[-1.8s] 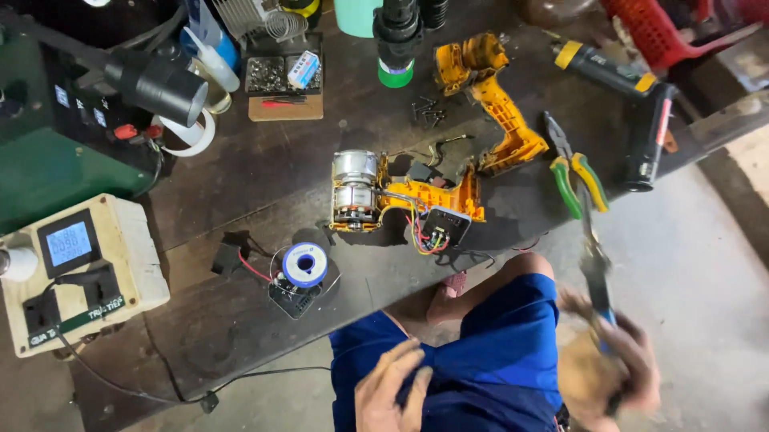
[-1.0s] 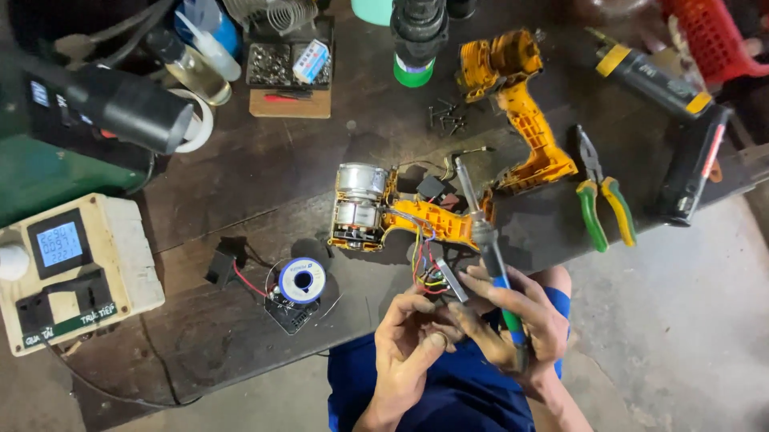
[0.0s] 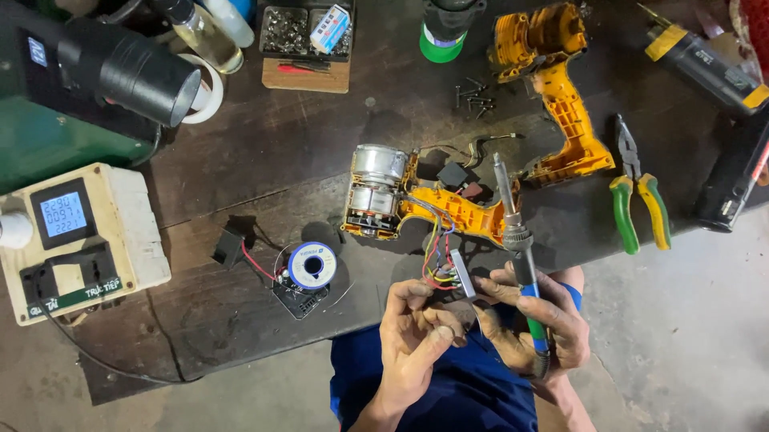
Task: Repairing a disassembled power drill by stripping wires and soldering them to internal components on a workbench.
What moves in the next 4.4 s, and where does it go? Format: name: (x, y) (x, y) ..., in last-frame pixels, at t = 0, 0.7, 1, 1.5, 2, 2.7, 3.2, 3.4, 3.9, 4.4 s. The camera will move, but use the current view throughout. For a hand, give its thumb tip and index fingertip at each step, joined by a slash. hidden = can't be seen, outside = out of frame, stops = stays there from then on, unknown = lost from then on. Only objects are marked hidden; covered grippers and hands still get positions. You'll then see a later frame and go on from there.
blue and green soldering iron: (523, 258) (526, 238) (525, 232) (521, 231) (556, 235) (523, 257) (526, 250) (526, 251) (518, 253) (517, 253)
black control board with multicolored wires: (460, 274) (451, 259) (449, 256) (448, 255) (482, 257) (470, 277) (462, 271) stops
blue solder spool: (312, 265) (312, 265) (312, 265) (312, 265) (312, 265) (312, 265) (312, 265) (312, 265) (316, 264) (245, 160)
left hand: (449, 327)/(430, 297) (445, 329)/(430, 290) (445, 327)/(429, 290) (446, 326)/(429, 290) (456, 332)/(444, 307) (441, 286)/(434, 278) (435, 287)/(432, 284) (430, 286)/(423, 298) (337, 291)/(305, 241) (267, 174)/(226, 148)
right hand: (475, 301)/(520, 300) (475, 294)/(524, 280) (472, 280)/(518, 270) (472, 285)/(514, 275) (514, 279)/(546, 272) (488, 288)/(505, 295) (486, 288)/(522, 285) (478, 284)/(521, 277) (472, 277)/(514, 280) (475, 280)/(509, 283)

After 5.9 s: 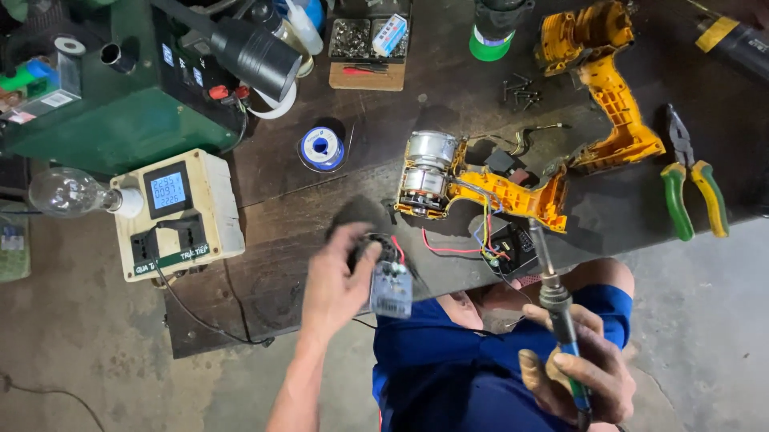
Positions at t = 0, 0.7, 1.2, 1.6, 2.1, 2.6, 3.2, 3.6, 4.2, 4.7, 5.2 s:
blue and green soldering iron: (561, 322) (438, 282) (460, 260) (463, 253) (525, 301) (525, 327) (522, 328) (515, 324) (503, 306) (415, 268) (405, 252)
control board wired to black battery connector: (389, 283) (404, 291) (412, 265) (411, 263) (407, 255) (405, 263) (404, 249) (397, 249) (389, 248) (348, 267) (345, 265)
left hand: (374, 247)/(372, 232) (388, 308)/(392, 274) (402, 295)/(396, 290) (408, 302)/(398, 283) (415, 303)/(412, 286) (430, 303)/(397, 282) (399, 285)/(397, 257) (401, 292)/(379, 261) (393, 295)/(366, 257) (383, 288)/(339, 262) (321, 270)/(295, 240)
right hand: (523, 357)/(560, 361) (427, 308)/(438, 310) (436, 290)/(459, 288) (443, 294)/(468, 283) (536, 349)/(537, 333) (555, 369)/(538, 342) (561, 366)/(540, 345) (543, 350)/(530, 336) (546, 361)/(511, 330) (402, 315)/(411, 300) (395, 301)/(399, 278)

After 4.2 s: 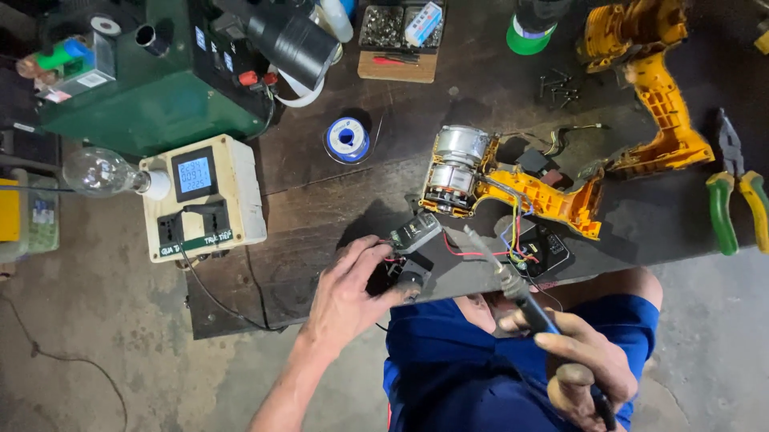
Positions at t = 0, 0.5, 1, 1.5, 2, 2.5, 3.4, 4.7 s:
blue and green soldering iron: (531, 310) (440, 265) (430, 247) (437, 252) (470, 283) (536, 338) (500, 324) (442, 263)
control board wired to black battery connector: (411, 242) (369, 260) (366, 257) (369, 255) (392, 258) (397, 240) (368, 246) (402, 256)
left hand: (413, 291)/(388, 250) (404, 283)/(360, 254) (342, 261)/(317, 230) (399, 296)/(378, 263) (402, 305)/(389, 263) (387, 286)/(381, 265) (357, 277)/(358, 251) (394, 288)/(399, 277)
right hand: (576, 370)/(538, 335) (423, 312)/(436, 298) (416, 297)/(423, 275) (425, 294)/(432, 280) (449, 326)/(473, 317) (557, 388)/(547, 372) (496, 366)/(508, 352) (429, 294)/(439, 287)

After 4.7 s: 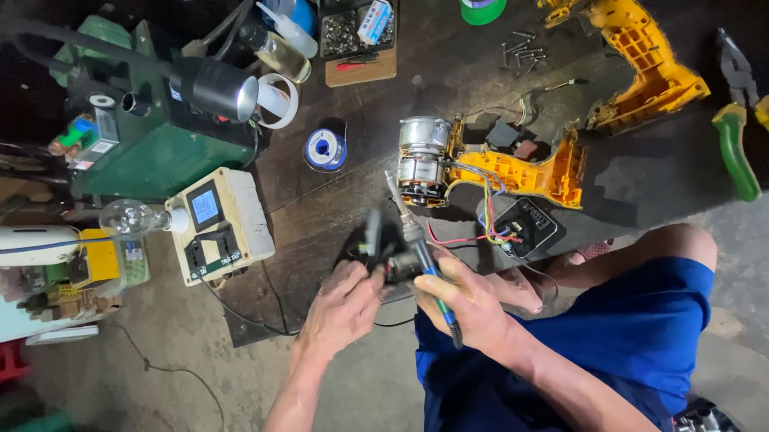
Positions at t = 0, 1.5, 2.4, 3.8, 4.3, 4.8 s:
blue and green soldering iron: (424, 257) (581, 305) (442, 263) (443, 259) (461, 265) (530, 314)
control board wired to black battery connector: (384, 254) (390, 249) (403, 263) (414, 256) stops
left hand: (383, 286)/(384, 275) (394, 272)/(390, 281) (398, 301)/(400, 267) (420, 289)/(419, 270) (422, 280)/(417, 280) (425, 288)/(411, 292)
right hand: (418, 288)/(420, 281) (623, 344)/(600, 319) (436, 291)/(441, 278) (443, 295)/(443, 277) (445, 309)/(467, 287) (556, 346)/(553, 319)

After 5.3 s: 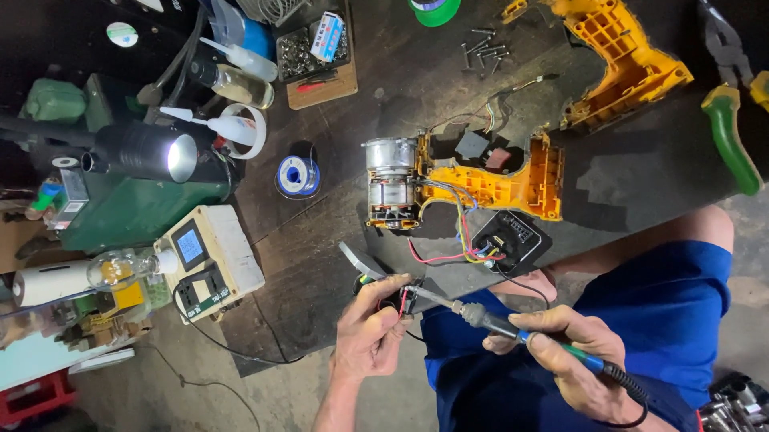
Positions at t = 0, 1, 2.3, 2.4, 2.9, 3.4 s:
blue and green soldering iron: (500, 326) (496, 325) (499, 328) (499, 327) (497, 323) (533, 323)
left hand: (403, 317)/(388, 328) (401, 316)/(393, 320) (405, 318)/(393, 322) (405, 318)/(393, 321) (405, 315)/(393, 321) (394, 314)/(369, 327)
right hand: (532, 337)/(512, 319) (519, 348)/(507, 332) (519, 352)/(512, 342) (520, 351)/(513, 340) (520, 347)/(512, 336) (557, 353)/(550, 334)

